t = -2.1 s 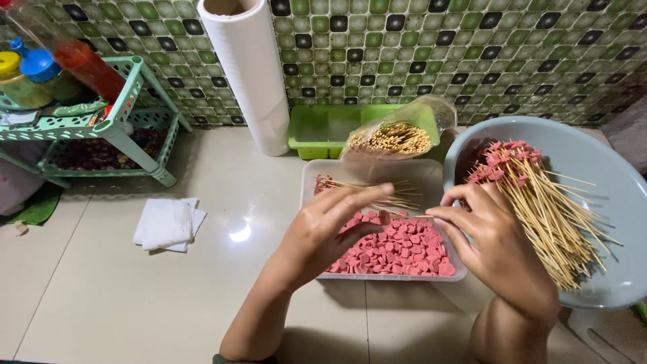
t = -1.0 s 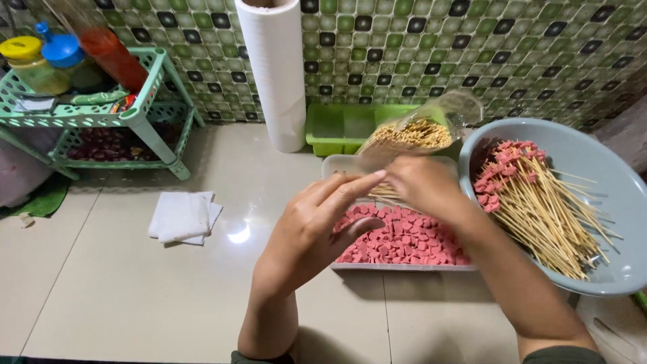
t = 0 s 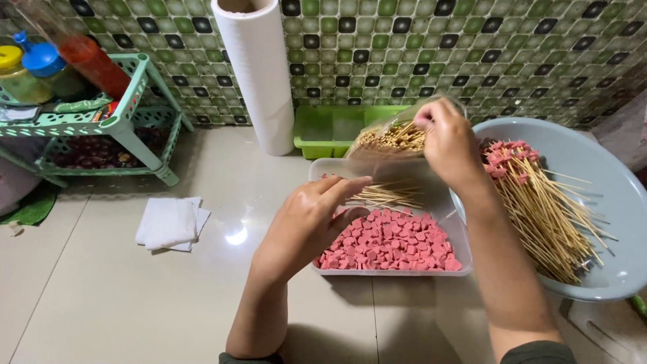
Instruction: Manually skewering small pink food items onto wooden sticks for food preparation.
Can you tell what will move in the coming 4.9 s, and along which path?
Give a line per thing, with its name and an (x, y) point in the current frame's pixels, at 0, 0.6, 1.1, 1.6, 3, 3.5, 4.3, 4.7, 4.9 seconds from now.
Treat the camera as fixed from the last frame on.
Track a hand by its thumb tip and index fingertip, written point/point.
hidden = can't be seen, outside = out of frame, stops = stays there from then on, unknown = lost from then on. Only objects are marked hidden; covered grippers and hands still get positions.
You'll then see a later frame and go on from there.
wooden skewer: hidden (509, 205) (433, 208) (450, 212) (436, 206) (435, 203) (427, 204) hidden hidden
small pink food piece: hidden hidden hidden hidden (362, 176) (378, 187) (381, 200) hidden hidden
left hand: (364, 213)/(369, 180) (375, 206)/(376, 164) (383, 215)/(381, 211) (355, 243)/(362, 251) (363, 184)/(364, 168) (377, 195)/(379, 171) (360, 206)/(345, 170) (343, 210)/(331, 183) (333, 208)/(328, 183)
right hand: (426, 124)/(420, 125) (622, 219)/(605, 207) (462, 224)/(450, 198) (503, 228)/(466, 211) (476, 226)/(449, 200) (476, 221)/(448, 196) (450, 210)/(447, 207) (387, 197)/(383, 199) (359, 185)/(360, 189)

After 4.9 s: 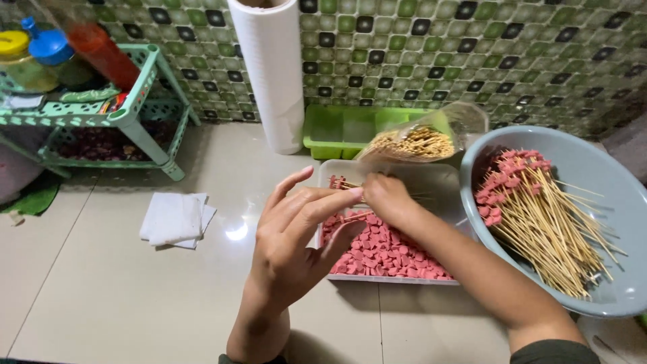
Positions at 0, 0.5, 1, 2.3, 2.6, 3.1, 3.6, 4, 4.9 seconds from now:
bunch of skewers with pink pieces: (354, 187) (333, 189) (339, 193) (355, 181) (354, 198) (377, 203) (510, 201) (603, 159) (581, 185)
left hand: (359, 221)/(357, 196) (365, 233)/(366, 204) (367, 236)/(367, 213) (355, 192)/(332, 146) (367, 171)/(362, 157) (360, 171)/(351, 143) (395, 207)/(401, 188) (474, 266)/(477, 236) (369, 213)/(370, 194)
right hand: (369, 189)/(370, 192) (367, 189)/(366, 195) (366, 185)/(367, 193) (366, 183)/(363, 188) (364, 199)/(357, 199) (370, 218)/(373, 219) (489, 211)/(468, 210) (571, 173)/(575, 170) (498, 183)/(492, 165)

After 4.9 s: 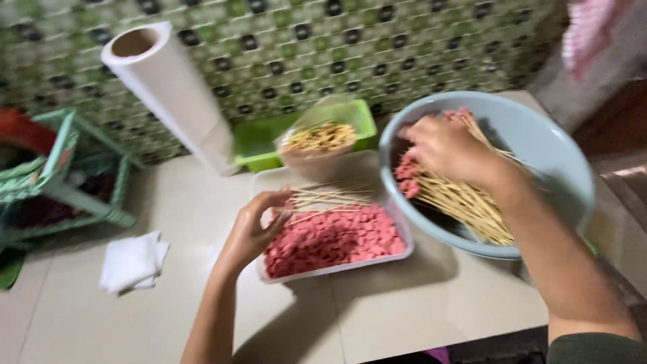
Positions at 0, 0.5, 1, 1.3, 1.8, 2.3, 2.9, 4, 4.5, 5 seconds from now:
small bunch of skewers with pink pieces: (329, 198) (319, 194) (321, 191) (319, 193) (330, 179) (364, 167) (470, 140) hidden hidden hidden
wooden skewer: hidden hidden hidden hidden hidden hidden hidden hidden (321, 183) (333, 194)
left hand: (291, 212)/(291, 193) (265, 204)/(269, 194) (267, 205)/(272, 196) (265, 206)/(271, 196) (241, 193)/(245, 184) (309, 173)/(312, 149) (421, 225)/(415, 184) (306, 237)/(310, 215) (294, 201)/(308, 189) (322, 211)/(324, 207)
right hand: (410, 154)/(403, 138) (328, 201)/(331, 205) (332, 199)/(333, 196) (327, 195)/(322, 190) (333, 193)/(327, 185) (384, 181)/(372, 177) (458, 151)/(469, 134) (333, 130)/(332, 132) (439, 140)/(434, 147) (383, 197)/(360, 194)

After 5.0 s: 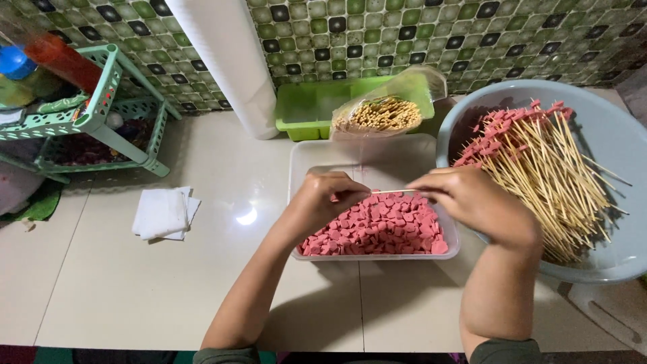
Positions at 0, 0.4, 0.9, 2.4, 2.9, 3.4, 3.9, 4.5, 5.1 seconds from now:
wooden skewer: (404, 190) (443, 173) (431, 166) (407, 182) (389, 189) (372, 186) stops
small pink food piece: hidden hidden (366, 158) (359, 177) (355, 192) hidden hidden hidden hidden
left hand: (366, 197)/(369, 193) (344, 197)/(344, 200) (360, 169)/(370, 149) (360, 188)/(370, 166) (329, 188)/(321, 139) (307, 205)/(294, 151) (330, 217)/(330, 170) (347, 201)/(361, 200) (352, 180)/(345, 186)
right hand: (435, 192)/(409, 185) (476, 183)/(452, 170) (491, 194)/(449, 163) (471, 202)/(426, 171) (411, 184)/(406, 192) (389, 143)/(382, 140) (420, 107)/(416, 105) (550, 174)/(559, 167) (505, 206)/(473, 195)

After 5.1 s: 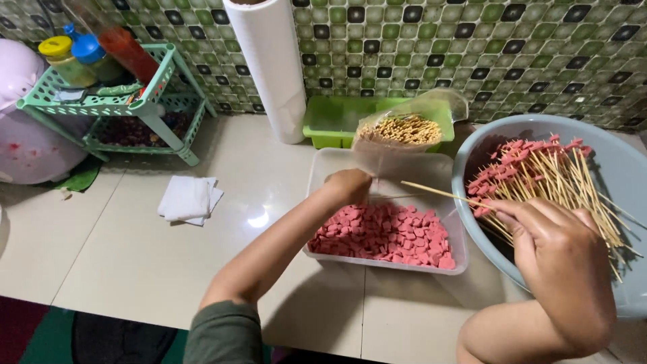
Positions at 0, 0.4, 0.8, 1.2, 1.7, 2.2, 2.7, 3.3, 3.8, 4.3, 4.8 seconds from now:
wooden skewer: (460, 198) (456, 209) (458, 212) (458, 214) (452, 222) (448, 212) (440, 193) (430, 200) (395, 194) (375, 179) (394, 186)
small pink food piece: hidden hidden hidden hidden hidden (379, 198) (384, 176) (378, 187) (351, 186) hidden hidden
left hand: (369, 192)/(362, 196) (363, 176)/(358, 180) (357, 174)/(358, 179) (354, 208)/(342, 206) (348, 209)/(344, 208) (378, 203)/(376, 198) (380, 185)/(391, 163) (381, 200)/(382, 180) (349, 214)/(345, 172) (349, 216)/(352, 184) (355, 217)/(354, 189)
right hand: (517, 224)/(486, 210) (512, 227)/(483, 210) (508, 226)/(485, 213) (509, 230)/(487, 217) (509, 234)/(479, 223) (511, 232)/(482, 217) (498, 221)/(466, 196) (481, 224)/(452, 197) (423, 200)/(419, 208) (397, 183)/(389, 184) (416, 132)/(413, 124)

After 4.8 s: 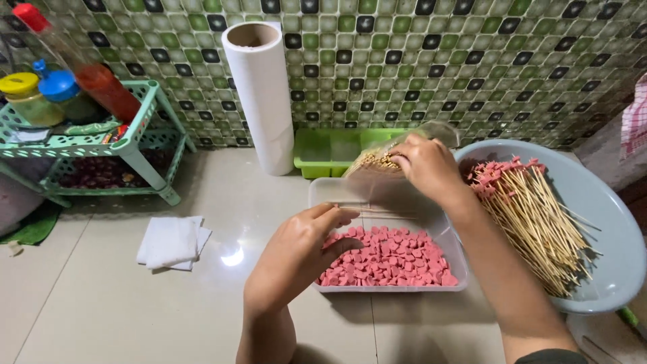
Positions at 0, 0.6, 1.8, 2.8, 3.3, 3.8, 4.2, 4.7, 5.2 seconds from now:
wooden skewer: hidden hidden (449, 212) (438, 222) (439, 224) (432, 221) (429, 223) (405, 213) (361, 203)
small pink food piece: hidden hidden hidden hidden hidden (378, 208) (376, 207) (359, 211) hidden
left hand: (363, 245)/(357, 217) (366, 245)/(363, 222) (385, 227)/(386, 216) (350, 257)/(356, 263) (358, 253)/(363, 258) (376, 213)/(380, 198) (376, 216)/(376, 201) (366, 228)/(360, 197) (349, 230)/(345, 199)
right hand: (397, 160)/(393, 153) (388, 173)/(389, 167) (508, 198)/(510, 195) (482, 236)/(459, 225) (487, 240)/(462, 226) (481, 242)/(458, 220) (480, 243)/(457, 219) (435, 225)/(432, 216) (383, 210)/(379, 215)

